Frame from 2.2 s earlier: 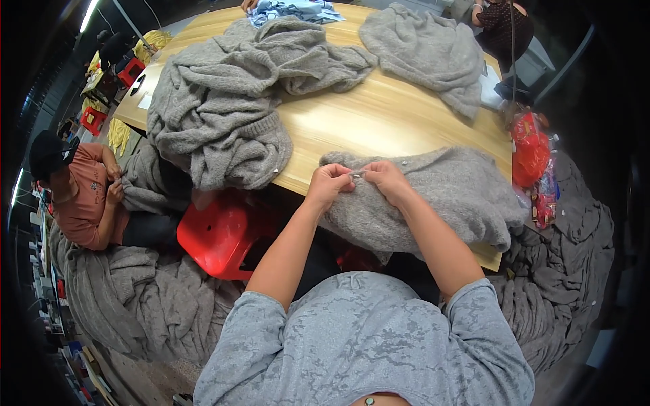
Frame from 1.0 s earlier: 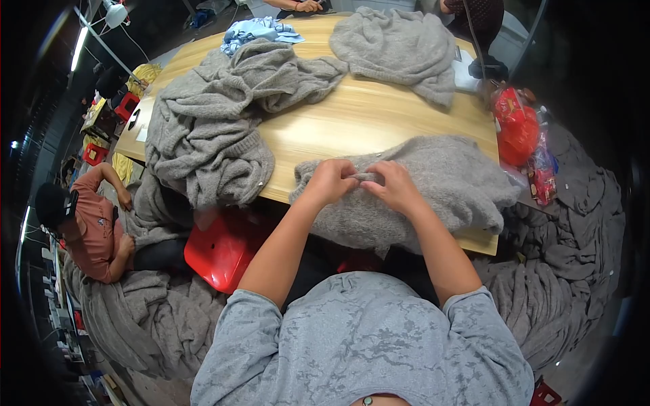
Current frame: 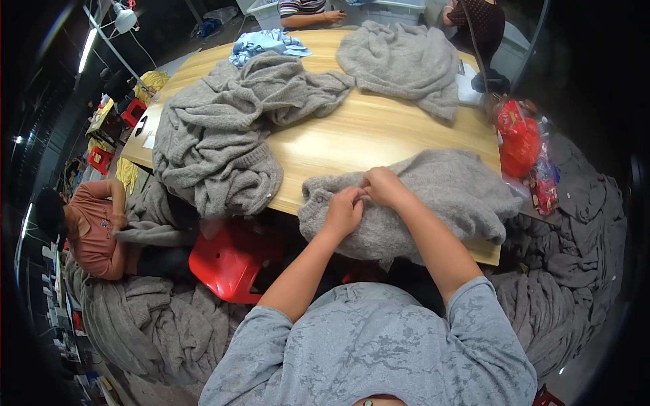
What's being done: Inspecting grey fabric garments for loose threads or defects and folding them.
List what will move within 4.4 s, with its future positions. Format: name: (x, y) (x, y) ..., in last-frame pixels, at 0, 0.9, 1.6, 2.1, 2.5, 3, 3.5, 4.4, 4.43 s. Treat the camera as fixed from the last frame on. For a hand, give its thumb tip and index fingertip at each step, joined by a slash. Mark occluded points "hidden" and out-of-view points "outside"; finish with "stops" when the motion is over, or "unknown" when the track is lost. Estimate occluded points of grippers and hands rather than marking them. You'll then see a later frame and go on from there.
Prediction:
grey knit cardigan: (416, 203) (428, 201) (427, 198) (428, 193) (422, 190) (423, 190) (425, 197) (422, 206) (424, 204)
left hand: (362, 200)/(364, 194) (356, 199)/(361, 193) (349, 194)/(353, 193) (351, 193)/(354, 188) (344, 188)/(347, 184) (338, 184)/(338, 188) (338, 181)/(336, 184) (385, 193)/(383, 193) (384, 192)/(382, 193)
right hand: (365, 190)/(367, 187) (364, 200)/(366, 195) (357, 196)/(359, 194) (344, 194)/(345, 192) (339, 191)/(340, 190) (346, 186)/(347, 183) (369, 193)/(372, 192) (390, 197)/(393, 195) (389, 198)/(392, 195)

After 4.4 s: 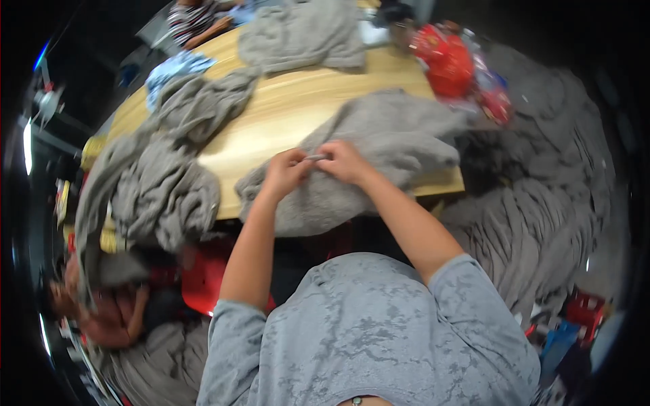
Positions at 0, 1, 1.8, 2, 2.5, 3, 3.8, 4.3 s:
grey knit cardigan: (355, 157) (360, 158) (354, 172) (359, 167) stops
left hand: (311, 161)/(310, 163) (310, 177)/(310, 171) (310, 176)/(311, 170) (311, 183)/(311, 175) (304, 185)/(306, 175) (305, 188)/(307, 176) (298, 164)/(296, 151) (299, 161)/(296, 161)
right hand: (316, 165)/(320, 162) (316, 154)/(317, 153) (332, 121)/(333, 123) (395, 78)/(394, 79) (447, 136)/(449, 142) (435, 127)/(437, 135) (446, 127)/(440, 131) (472, 114)/(472, 112)

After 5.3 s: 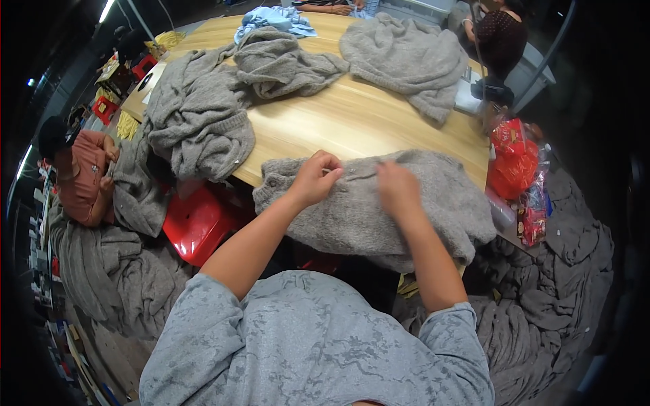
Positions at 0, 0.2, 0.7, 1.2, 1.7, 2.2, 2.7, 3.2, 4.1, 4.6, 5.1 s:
grey knit cardigan: (378, 208) (379, 209) (379, 209) (379, 209) (379, 203) (383, 205) (382, 207) (381, 208) (316, 220) (603, 247) hidden
left hand: (341, 170)/(339, 172) (320, 219)/(314, 221) (300, 231)/(297, 229) (318, 194)/(320, 187) (344, 191)/(346, 183) (349, 184)/(350, 176) (349, 185)/(350, 179) (346, 184)/(348, 181) (171, 221)/(176, 175) (218, 152)/(224, 145) (239, 146)/(236, 133)
right hand: (380, 168)/(386, 172) (503, 178)/(495, 184) (482, 215)/(477, 215) (512, 182)/(510, 180) (358, 173)/(361, 172) (359, 177)/(360, 182) (357, 185)/(360, 181) (360, 182)/(361, 179) (254, 257)/(240, 225) unknown

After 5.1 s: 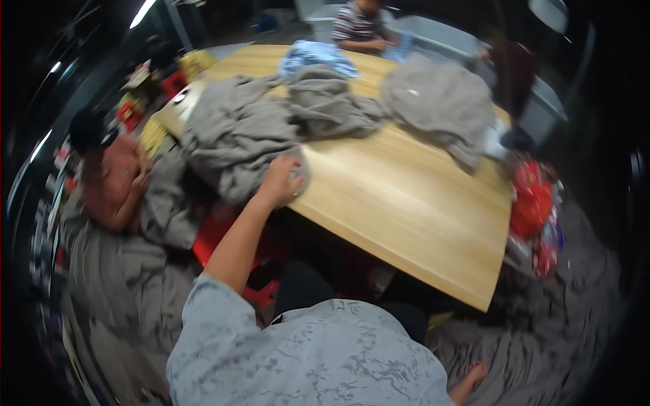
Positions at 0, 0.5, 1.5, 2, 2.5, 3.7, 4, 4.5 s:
grey knit cardigan: hidden (241, 139) (232, 89) (422, 247) (507, 188) (392, 227) (397, 224) (397, 217)
left hand: (298, 179)/(296, 166) (276, 164)/(272, 148) (345, 66)/(350, 61) (382, 224)/(392, 213) (433, 59)/(435, 53) (303, 246)/(308, 240) (292, 236)/(301, 232) (328, 198)/(327, 184)
right hand: (486, 362)/(482, 361) (511, 321)/(511, 318) (488, 220)/(496, 204) (495, 240)/(498, 234) unknown

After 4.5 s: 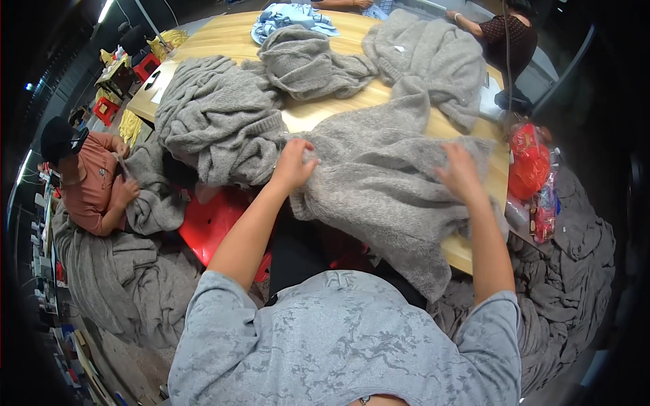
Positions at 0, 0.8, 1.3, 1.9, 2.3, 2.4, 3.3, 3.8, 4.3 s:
grey knit cardigan: (391, 183) (413, 183) (408, 184) (407, 181) (410, 180) (408, 181) (409, 177) (406, 176) (402, 176)
left hand: (314, 167)/(312, 152) (334, 175)/(335, 165) (322, 201)/(313, 195) (326, 195)/(329, 190) (322, 194)/(324, 191) (325, 195)/(326, 190) (325, 180)/(322, 172) (324, 178)/(321, 177) (320, 174)/(318, 175)
right hand: (445, 173)/(449, 149) (512, 198)/(511, 184) (332, 198)/(332, 188) (337, 194)/(341, 194) (336, 177)/(331, 171) (333, 178)/(329, 175) (328, 169)/(332, 174) (327, 176)/(333, 174) (327, 171)/(330, 172)

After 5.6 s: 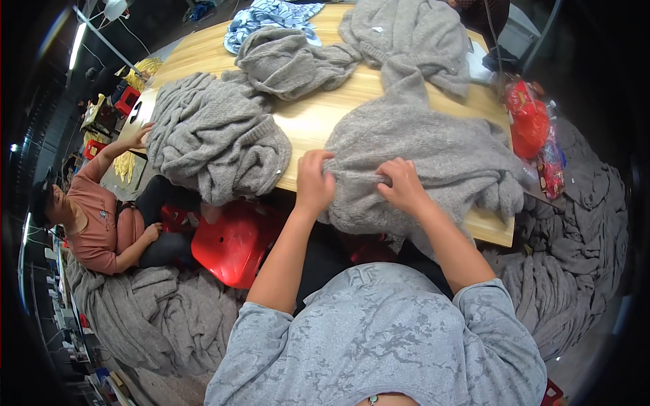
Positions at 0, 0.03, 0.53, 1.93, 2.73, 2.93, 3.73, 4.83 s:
left hand: (328, 172)/(328, 160) (335, 173)/(336, 161) (350, 185)/(346, 183) (362, 207)/(362, 199) (351, 187)/(353, 177) (352, 186)/(354, 176) (353, 185)/(353, 182) (348, 185)/(349, 184)
right hand: (378, 186)/(380, 177) (378, 185)/(379, 176) (362, 184)/(363, 176) (375, 192)/(369, 185) (356, 176)/(361, 179) (357, 175)/(361, 180) (360, 180)/(362, 179) (363, 184)/(361, 185)

